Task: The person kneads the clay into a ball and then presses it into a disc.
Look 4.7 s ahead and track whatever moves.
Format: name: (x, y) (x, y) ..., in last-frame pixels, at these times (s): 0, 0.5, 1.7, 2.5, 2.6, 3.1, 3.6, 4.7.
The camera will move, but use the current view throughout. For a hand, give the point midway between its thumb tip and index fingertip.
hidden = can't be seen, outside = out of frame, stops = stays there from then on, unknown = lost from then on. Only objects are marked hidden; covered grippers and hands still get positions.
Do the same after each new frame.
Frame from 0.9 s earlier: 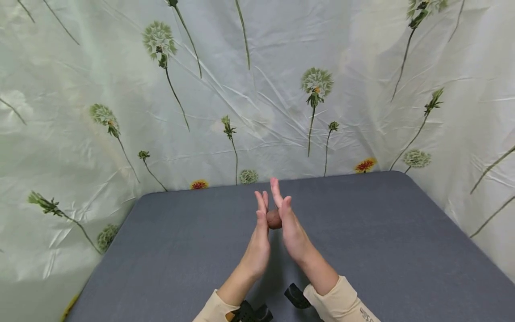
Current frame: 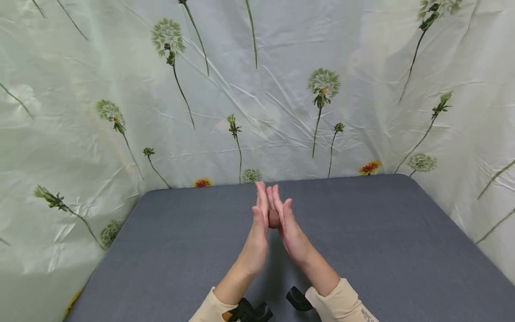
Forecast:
brown clay ball: (274, 219) (278, 218) (248, 218) (328, 251) (335, 253) (343, 254) hidden hidden
left hand: (253, 191) (258, 194) (226, 182) (254, 218) (252, 224) (240, 230) (221, 219) (217, 207)
right hand: (277, 192) (279, 190) (250, 210) (318, 252) (325, 255) (331, 251) (306, 233) (294, 237)

